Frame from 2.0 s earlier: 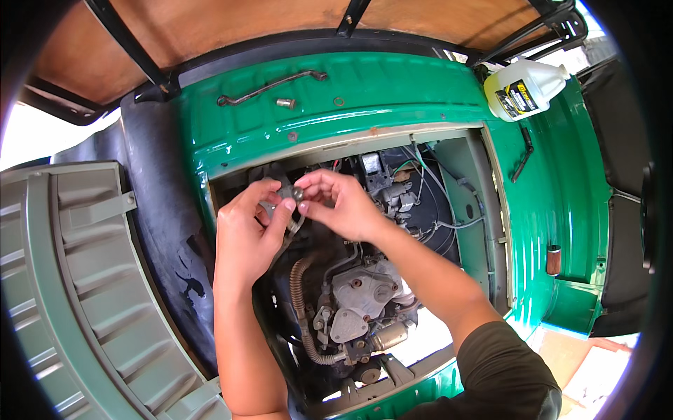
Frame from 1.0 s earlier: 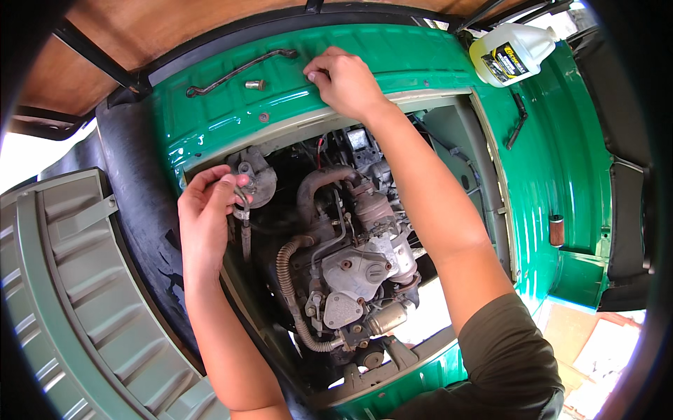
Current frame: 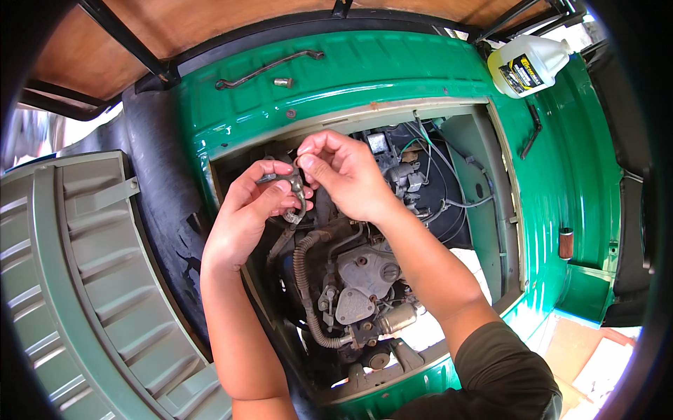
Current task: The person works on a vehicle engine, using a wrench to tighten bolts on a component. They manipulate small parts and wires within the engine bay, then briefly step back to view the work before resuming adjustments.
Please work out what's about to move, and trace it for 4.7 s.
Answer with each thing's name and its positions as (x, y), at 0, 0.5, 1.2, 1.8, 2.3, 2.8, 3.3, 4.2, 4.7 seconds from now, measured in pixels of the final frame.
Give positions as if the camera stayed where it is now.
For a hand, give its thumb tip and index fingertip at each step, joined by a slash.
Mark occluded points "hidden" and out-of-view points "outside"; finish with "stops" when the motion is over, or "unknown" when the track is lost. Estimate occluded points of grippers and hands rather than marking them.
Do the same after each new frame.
metal banjo bolt: (283, 82) (283, 82) (290, 81) (288, 175) (306, 175) (305, 181) (310, 181) (296, 181) (286, 182)
fuel hose with metal banjo fitting: (292, 216) (287, 217) (287, 220) (302, 216) (304, 221) (303, 215) (300, 217) (304, 207) (300, 208)
left hand: (284, 178)/(290, 170) (293, 179)/(304, 175) (283, 172)/(292, 170) (281, 178)/(283, 175) (282, 182)/(286, 179) (283, 183)/(289, 179) (292, 187)/(295, 182) (283, 189)/(280, 177) (279, 193)/(274, 177)
right hand: (300, 162)/(299, 157) (294, 175)/(290, 170) (293, 91)/(297, 81) (294, 182)/(295, 170) (311, 184)/(315, 177) (311, 190)/(313, 179) (316, 186)/(313, 174) (307, 187)/(297, 169) (300, 188)/(297, 175)

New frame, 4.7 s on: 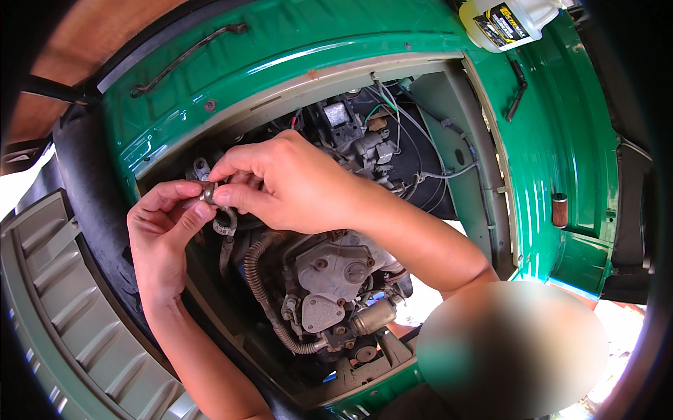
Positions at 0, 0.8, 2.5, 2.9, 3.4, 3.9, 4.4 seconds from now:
metal banjo bolt: (210, 193) (212, 185) (253, 149) (252, 145) (248, 146) (254, 133) (214, 169)
fuel hose with metal banjo fitting: (223, 228) (222, 226) (243, 191) (242, 188) (237, 192) (228, 201) (228, 201)
left hand: (208, 206)/(199, 188) (204, 195)/(205, 175) (139, 174)/(142, 167) (138, 173)/(142, 163) (138, 174)/(143, 163) (142, 172)/(145, 159) (205, 189)/(200, 161)
right hand: (225, 198)/(222, 180) (229, 190)/(214, 171) (256, 152)/(254, 141) (257, 146)/(256, 137) (251, 153)/(248, 138) (254, 138)/(256, 123) (220, 183)/(213, 152)

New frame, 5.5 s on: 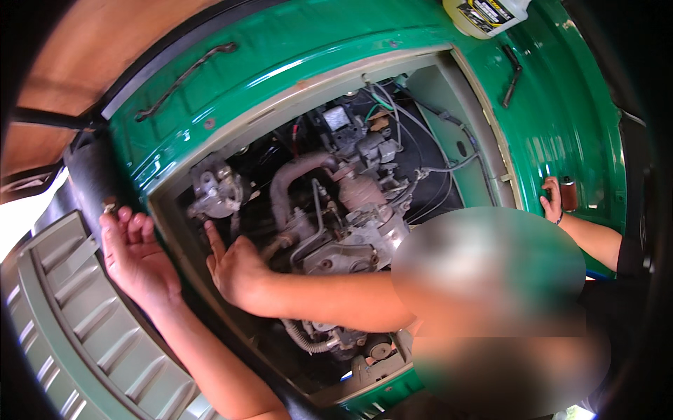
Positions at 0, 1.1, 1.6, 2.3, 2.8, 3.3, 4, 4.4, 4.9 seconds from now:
metal banjo bolt: (109, 207) (113, 218) (97, 242) (84, 253) (155, 179) hidden hidden hidden hidden
left hand: (105, 225)/(113, 208) (107, 240)/(121, 224) (97, 262)/(103, 234) (89, 270)/(101, 253) (151, 188)/(151, 177) (133, 179)/(134, 170) (133, 172)/(132, 164) (159, 176)/(151, 167) (169, 173)/(159, 164)
right hand: (227, 271)/(216, 249) (361, 182)/(351, 180) (328, 190)/(335, 188) (320, 165)/(348, 180) (267, 241)/(266, 228) (382, 369)/(383, 362) (356, 345)/(351, 335) (365, 330)/(359, 322) (370, 334)/(367, 330)

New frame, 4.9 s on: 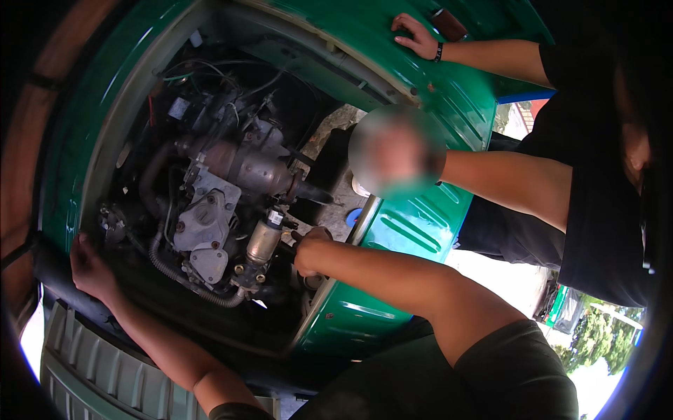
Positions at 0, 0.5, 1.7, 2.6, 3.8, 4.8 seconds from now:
metal banjo bolt: hidden hidden hidden (97, 225) (122, 191) (112, 210)
fuel hose with metal banjo fitting: (120, 231) (120, 231) (120, 231) (120, 231) (141, 210) (133, 228)
left hand: (81, 239)/(76, 238) (70, 253)/(69, 250) (73, 255)/(68, 249) (96, 235)/(96, 229) (107, 231)/(99, 226) (118, 225)/(111, 218)
right hand: (313, 267)/(312, 264) (313, 296)/(322, 278) (296, 274)/(299, 262) (101, 220)/(93, 217) (123, 191)/(119, 188) (117, 207)/(112, 203)

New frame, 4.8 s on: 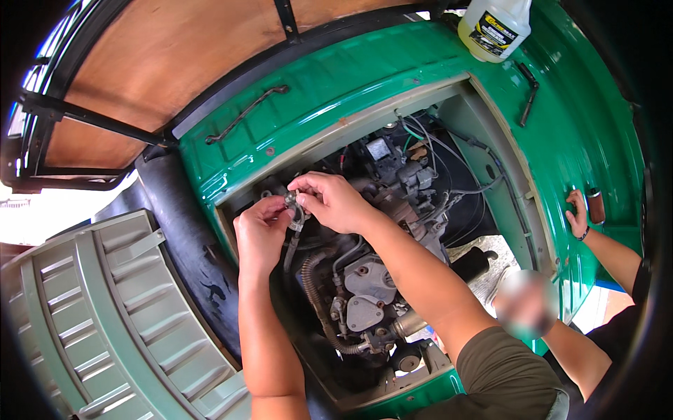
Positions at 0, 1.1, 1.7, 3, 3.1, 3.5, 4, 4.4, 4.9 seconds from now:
left hand: (289, 212)/(284, 199) (292, 203)/(286, 196) (308, 236)/(301, 234) (305, 237)/(299, 243) stops
right hand: (301, 198)/(296, 189) (300, 201)/(293, 194) (305, 187)/(299, 189) (303, 175)/(318, 196) (301, 174)/(316, 192) (305, 181)/(314, 195) (298, 181)/(314, 200) stops

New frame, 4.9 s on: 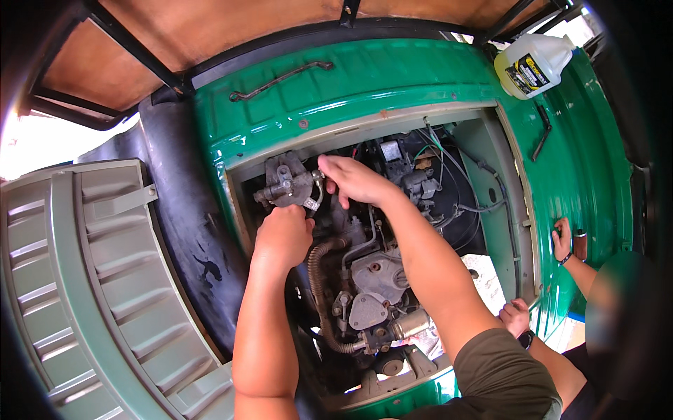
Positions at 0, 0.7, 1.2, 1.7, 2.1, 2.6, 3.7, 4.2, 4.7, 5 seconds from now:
left hand: (309, 223)/(301, 226) (311, 226)/(300, 225) (301, 230)/(281, 230) (313, 232)/(298, 229) (309, 226)/(298, 229) (316, 223)/(299, 226) stops
right hand: (320, 159)/(326, 182) (315, 171)/(319, 184) (489, 141)/(493, 157) (535, 145)/(547, 147) (431, 146)/(429, 147) (321, 166)/(331, 177) (326, 169)/(324, 167) (324, 171)/(323, 167) (326, 172)/(324, 170) (325, 171)/(324, 173)

